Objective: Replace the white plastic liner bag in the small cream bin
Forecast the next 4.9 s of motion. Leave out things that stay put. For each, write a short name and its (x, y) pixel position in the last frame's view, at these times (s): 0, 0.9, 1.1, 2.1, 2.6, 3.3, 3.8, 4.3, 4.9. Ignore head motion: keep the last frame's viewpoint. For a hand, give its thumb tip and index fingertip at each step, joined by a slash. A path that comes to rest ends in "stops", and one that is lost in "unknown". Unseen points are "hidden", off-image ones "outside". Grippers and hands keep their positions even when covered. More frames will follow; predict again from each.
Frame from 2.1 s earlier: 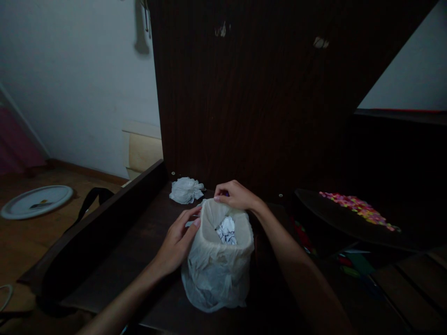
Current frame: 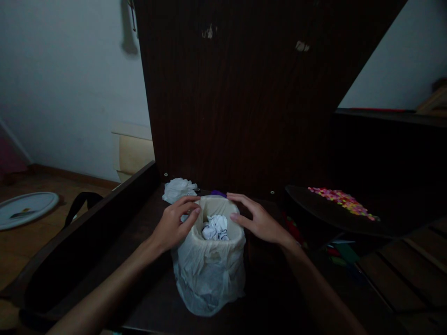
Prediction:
small cream bin: (214, 249) (215, 245) (215, 246) (214, 237) (214, 232) (218, 233) stops
white plastic liner bag: (211, 259) (209, 257) (209, 257) (211, 235) (213, 232) (217, 234) stops
left hand: (200, 209)/(203, 211) (195, 264)/(199, 221) (186, 253)/(200, 232) (178, 228)/(184, 217) unknown
right hand: (230, 216)/(225, 198) (230, 259)/(220, 239) (234, 255)/(230, 238) (244, 229)/(240, 220) (231, 231)/(239, 224) (224, 255)/(231, 212) (225, 257)/(230, 217) (228, 258)/(225, 217) (279, 284)/(261, 235)

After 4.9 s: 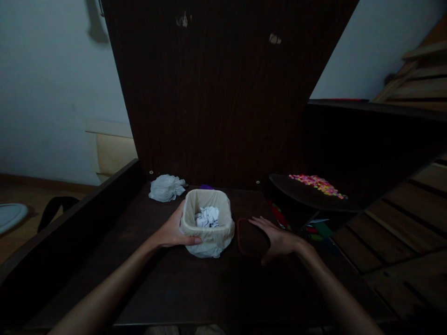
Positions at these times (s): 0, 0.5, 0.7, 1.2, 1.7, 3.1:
brown bin rim ring: (254, 238) (253, 209) (216, 205) (205, 211) stops
left hand: (199, 241)/(199, 199) (199, 244)/(196, 199) (200, 245)/(196, 198) (201, 246)/(196, 199) (198, 252)/(194, 197) (192, 220)/(196, 192)
right hand: (265, 263)/(248, 222) (252, 233)/(248, 192) (224, 235)/(214, 183) (213, 242)/(202, 191) (214, 243)/(204, 187) (225, 238)/(219, 187)

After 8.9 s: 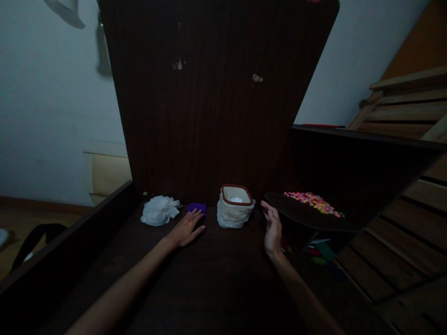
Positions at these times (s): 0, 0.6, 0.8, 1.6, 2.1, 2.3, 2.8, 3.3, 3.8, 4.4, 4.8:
left hand: (204, 227)/(204, 215) (188, 266)/(193, 247) stops
right hand: (270, 212)/(260, 205) (206, 268)/(204, 248) (203, 267)/(200, 247) (206, 270)/(202, 249) stops

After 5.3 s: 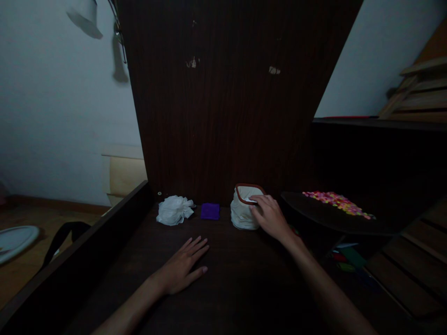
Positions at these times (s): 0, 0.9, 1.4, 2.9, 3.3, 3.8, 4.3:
small cream bin: (247, 207) (227, 239) (208, 257) (209, 260) (211, 260) (211, 258) (209, 258)
white plastic liner bag: (245, 210) (224, 243) (207, 259) (211, 265) (215, 263) (213, 261) (210, 260)
brown bin rim ring: (251, 194) (232, 222) (210, 244) (207, 242) (216, 218) (270, 247) (272, 265)
left hand: (206, 270)/(212, 247) (210, 272)/(200, 226) unknown
right hand: (251, 206)/(247, 202) (233, 238)/(223, 238) (206, 277)/(198, 271) (211, 276)/(204, 226) (221, 248)/(215, 204) (276, 273)/(262, 227) (281, 301)/(258, 243)

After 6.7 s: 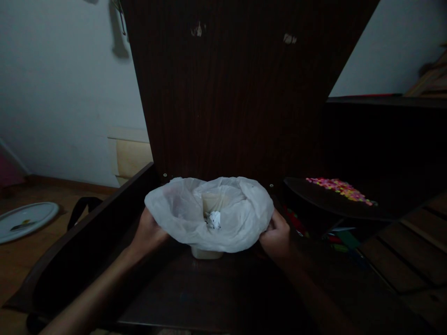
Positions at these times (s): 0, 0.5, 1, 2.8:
white plastic liner bag: (210, 215) (209, 196) (209, 204) (232, 180)
left hand: (183, 218)/(174, 202) (176, 170)/(176, 181) (177, 186)/(182, 203) (249, 196)/(244, 167)
right hand: (246, 220)/(251, 205) (242, 181)/(238, 182) (243, 192)/(242, 200) (262, 146)/(236, 149)

